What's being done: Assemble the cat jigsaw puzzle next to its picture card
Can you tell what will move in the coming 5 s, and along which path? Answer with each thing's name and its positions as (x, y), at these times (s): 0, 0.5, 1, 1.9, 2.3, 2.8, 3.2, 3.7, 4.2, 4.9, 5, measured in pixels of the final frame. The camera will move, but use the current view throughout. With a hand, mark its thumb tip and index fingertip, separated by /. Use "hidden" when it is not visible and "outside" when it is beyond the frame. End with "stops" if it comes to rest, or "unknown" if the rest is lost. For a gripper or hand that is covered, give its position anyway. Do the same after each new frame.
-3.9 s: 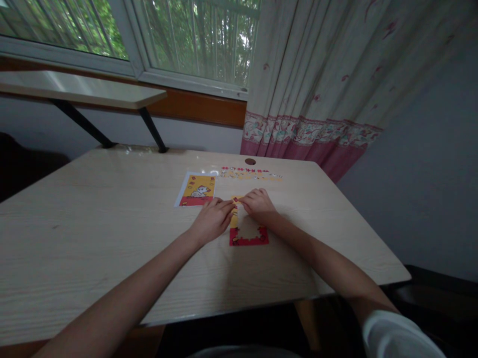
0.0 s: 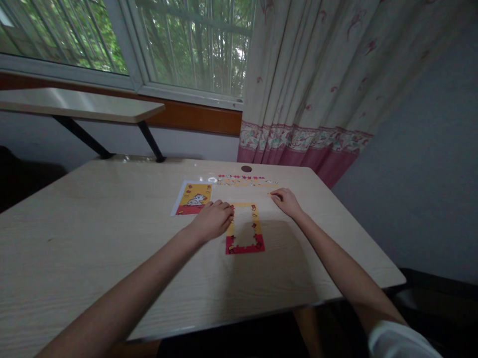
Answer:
yellow jigsaw piece with red marking: hidden hidden (234, 182) (234, 182) (230, 182) (238, 188) (247, 205) (239, 214) (238, 211) (240, 207) (239, 207)
right hand: (272, 196)/(270, 195) (273, 196)/(270, 195) (274, 195)/(271, 194) (236, 179)/(235, 178) (229, 181)/(230, 179) (238, 189)/(239, 188) (249, 207)/(247, 204) (240, 217)/(240, 212) (240, 217)/(242, 211) (242, 209)/(243, 205) (241, 209)/(242, 206)

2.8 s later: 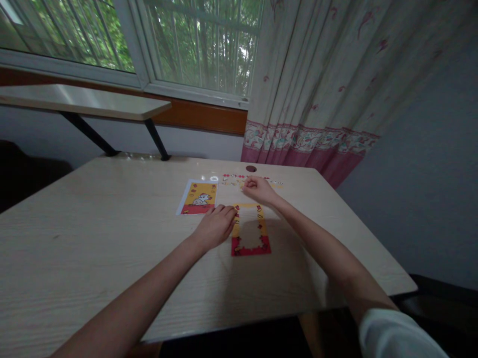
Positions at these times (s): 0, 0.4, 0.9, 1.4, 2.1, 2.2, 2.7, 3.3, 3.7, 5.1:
yellow jigsaw piece with red marking: (243, 188) (252, 205) (245, 214) (244, 212) (245, 207) (244, 208) (242, 208) (241, 208) (241, 209) hidden
right hand: (243, 189)/(244, 188) (253, 207)/(251, 205) (245, 217)/(245, 212) (245, 217)/(246, 211) (247, 209)/(247, 206) (246, 209)/(246, 206) (243, 212)/(244, 206) (242, 211)/(241, 209) (245, 211)/(241, 209) (259, 210)/(258, 206)

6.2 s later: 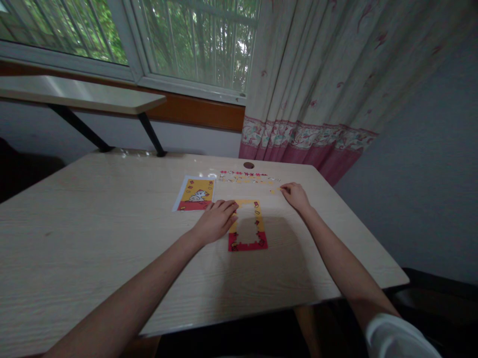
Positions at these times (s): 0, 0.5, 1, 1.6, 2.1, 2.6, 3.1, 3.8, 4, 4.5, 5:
yellow jigsaw piece: (281, 187) (271, 189) (244, 209) (243, 207) (252, 199) (250, 204) (248, 204) stops
right hand: (282, 190)/(281, 189) (274, 191)/(274, 190) (245, 211)/(245, 208) (247, 210)/(247, 209) (255, 200)/(255, 201) (251, 205)/(250, 205) (251, 205)/(250, 205) (253, 205)/(250, 203) (258, 204)/(256, 201) stops

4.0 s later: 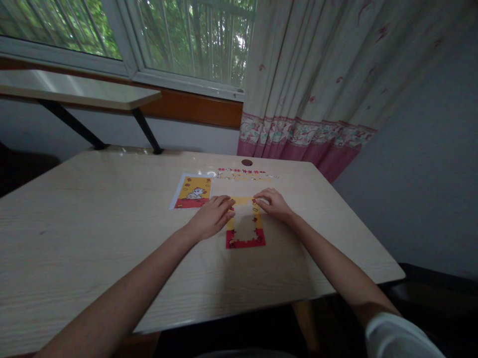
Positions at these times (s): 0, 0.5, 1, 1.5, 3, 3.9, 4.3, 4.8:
yellow jigsaw piece: (269, 180) (269, 180) (269, 180) (270, 179) (260, 195) (244, 205) (255, 195) (251, 202)
right hand: (256, 201)/(254, 198) (255, 202)/(253, 200) (254, 203)/(252, 201) (274, 183)/(270, 180) (260, 199)/(259, 195) (247, 209)/(247, 204) (257, 198)/(257, 194) (253, 203)/(252, 200)

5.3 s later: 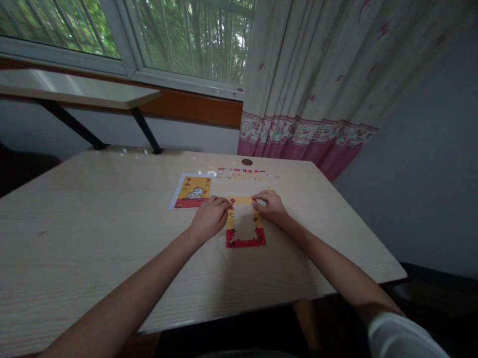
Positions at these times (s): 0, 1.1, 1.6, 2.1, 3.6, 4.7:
left hand: (227, 209)/(233, 206) (228, 208)/(234, 206) (237, 212)/(239, 205) (230, 207)/(232, 200) (231, 220)/(232, 210) (226, 213)/(230, 211)
right hand: (253, 203)/(252, 199) (250, 206)/(247, 200) (245, 212)/(241, 204) (257, 206)/(253, 200) (258, 222)/(253, 204) (244, 174)/(241, 174)

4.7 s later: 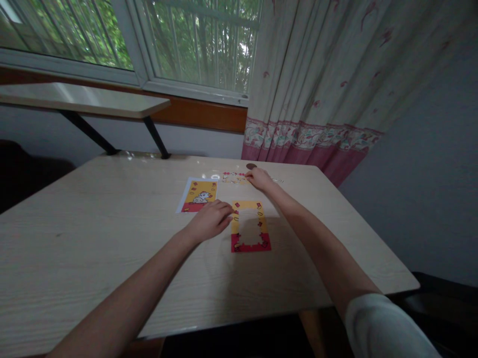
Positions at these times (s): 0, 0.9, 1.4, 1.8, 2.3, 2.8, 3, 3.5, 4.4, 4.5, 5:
yellow and white patterned jigsaw piece: (246, 177) (261, 199) (250, 211) (248, 213) (249, 214) (249, 213) (249, 213) (260, 202) (245, 210) stops
left hand: (231, 217)/(235, 215) (231, 216)/(234, 215) (244, 216)/(246, 210) (244, 213)/(245, 211) (246, 217)/(245, 212) (244, 214)/(243, 210) (244, 215)/(244, 208) (231, 213)/(234, 212) (229, 215)/(236, 215) (229, 215)/(236, 214) (230, 215)/(239, 212)
right hand: (248, 178)/(246, 178) (263, 200)/(261, 199) (253, 209)/(253, 206) (251, 213)/(253, 208) (251, 213)/(252, 208) (253, 211)/(252, 213) (252, 212)/(253, 213) (263, 204)/(261, 206) (247, 209)/(247, 210) stops

